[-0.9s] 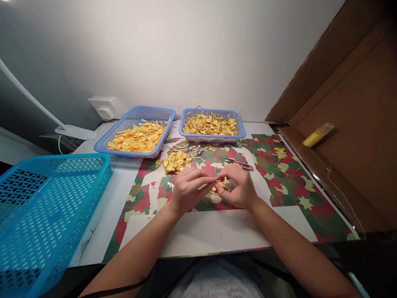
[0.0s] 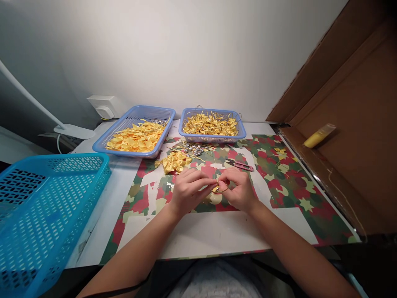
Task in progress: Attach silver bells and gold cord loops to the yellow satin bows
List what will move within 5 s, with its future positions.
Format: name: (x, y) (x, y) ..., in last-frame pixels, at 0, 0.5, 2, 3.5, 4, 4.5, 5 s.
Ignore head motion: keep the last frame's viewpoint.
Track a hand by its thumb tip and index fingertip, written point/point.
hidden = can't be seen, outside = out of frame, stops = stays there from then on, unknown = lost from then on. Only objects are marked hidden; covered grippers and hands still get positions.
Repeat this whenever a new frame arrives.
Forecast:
yellow satin bow with bell and cord loop: (216, 188) (218, 185) (219, 182) (218, 181) (216, 178) (219, 186) (219, 186)
sewing needle with thread: (216, 175) hidden (216, 169) (222, 177) (223, 168) (242, 156) (238, 147)
left hand: (216, 183)/(216, 183) (217, 186)/(217, 181) (221, 184)/(214, 190) (217, 183)/(211, 190) (214, 179)/(209, 189) (216, 187)/(218, 192) (217, 189)/(215, 194)
right hand: (221, 181)/(222, 190) (225, 182)/(229, 191) (225, 179)/(225, 186) (222, 180)/(224, 189) (227, 168)/(226, 176) (246, 158)/(244, 167) (241, 150)/(241, 159)

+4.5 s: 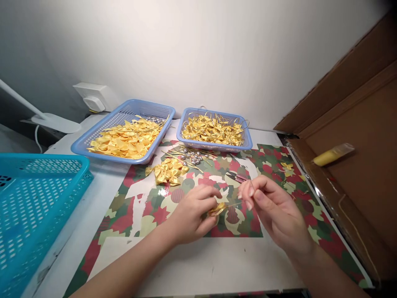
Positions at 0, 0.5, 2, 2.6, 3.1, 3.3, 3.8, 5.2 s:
yellow satin bow with bell and cord loop: (217, 209) (218, 209) (215, 197) (225, 218) (215, 194) (215, 194) (217, 198) (220, 202)
sewing needle with thread: (252, 185) (249, 175) (242, 185) (231, 193) (223, 199) (222, 199) (224, 202) hidden
left hand: (213, 210)/(215, 218) (215, 212)/(212, 220) (215, 199)/(205, 208) (224, 222)/(216, 232) (213, 193)/(203, 203) (213, 193)/(204, 205) (214, 197)/(208, 211) (219, 205)/(216, 216)
right hand: (256, 189)/(253, 202) (252, 179)/(250, 190) (244, 186)/(243, 195) (221, 180)/(223, 186) (228, 201)/(224, 203) (228, 201)/(223, 202) (229, 203)/(224, 205) (224, 204)/(224, 212)

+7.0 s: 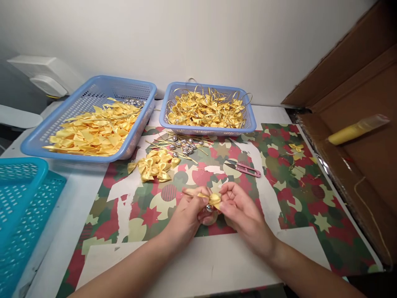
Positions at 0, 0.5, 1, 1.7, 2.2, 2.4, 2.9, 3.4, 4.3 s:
left hand: (212, 197)/(203, 208) (206, 195)/(199, 208) (209, 196)/(200, 211) (209, 199)/(202, 208) (210, 201)/(200, 212) (210, 201)/(201, 214) (211, 202)/(202, 215) stops
right hand: (222, 198)/(221, 199) (218, 207)/(215, 211) (217, 207)/(216, 215) stops

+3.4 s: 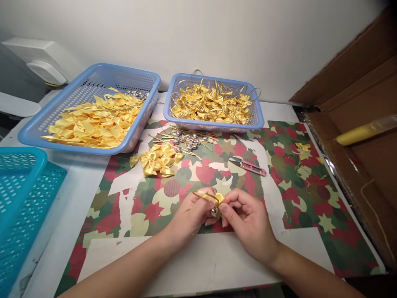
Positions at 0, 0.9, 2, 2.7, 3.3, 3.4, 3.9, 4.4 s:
yellow satin bow with bell and cord loop: (217, 201) (216, 202) (212, 206) (214, 213) (215, 214) (214, 214) (213, 205) (214, 203)
left hand: (217, 202)/(208, 210) (216, 203)/(207, 210) (213, 205)/(207, 210) (213, 212)/(204, 216) (214, 213)/(204, 216) (213, 212)/(205, 217) (212, 205)/(207, 210) (214, 203)/(205, 211)

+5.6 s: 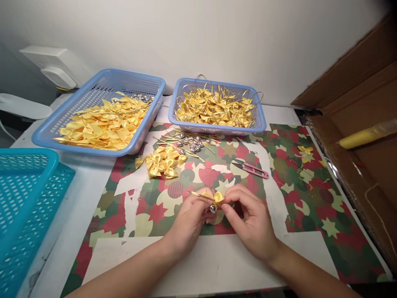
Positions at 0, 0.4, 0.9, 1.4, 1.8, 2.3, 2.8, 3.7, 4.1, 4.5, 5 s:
yellow satin bow with bell and cord loop: (216, 199) (218, 197) (218, 198) (219, 199) (218, 191) (221, 157) (214, 157) (215, 152) (215, 154) (222, 163) (222, 162)
sewing needle with thread: hidden hidden hidden hidden hidden hidden (243, 158) (255, 173) (273, 165) (236, 196) (242, 182)
left hand: (218, 197)/(206, 210) (218, 194)/(209, 211) (217, 200)/(216, 215) (218, 199)/(217, 211) (218, 189)/(217, 202) (224, 159)/(214, 170) (215, 155)/(213, 165) (215, 151)/(210, 164) (215, 156)/(210, 166) (226, 166)/(221, 163) (228, 168)/(218, 166)
right hand: (225, 203)/(223, 209) (226, 202)/(225, 206) (231, 204)/(224, 199) (230, 201)/(223, 205) (229, 192)/(223, 192) (230, 159)/(226, 163) (256, 161)/(251, 167) (269, 171)/(264, 178) (281, 165)/(276, 173) (242, 193)/(240, 199) (251, 184)/(245, 188)

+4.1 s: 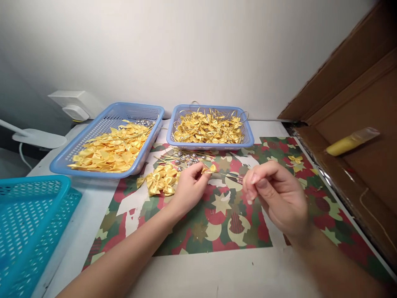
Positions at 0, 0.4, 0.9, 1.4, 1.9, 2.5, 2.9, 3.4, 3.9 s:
yellow satin bow with bell and cord loop: (209, 170) (216, 178) (216, 177) (223, 185) (225, 186) stops
sewing needle with thread: (251, 179) (227, 209) (233, 195) (228, 195) stops
left hand: (210, 172)/(206, 181) (219, 181)/(215, 178) (222, 183)/(213, 181) (221, 188)/(218, 189) (222, 191)/(220, 192) (222, 190)/(217, 194) (223, 190)/(220, 195) stops
right hand: (258, 179)/(254, 186) (232, 206)/(231, 211) (241, 197)/(237, 200) (232, 196)/(231, 204) stops

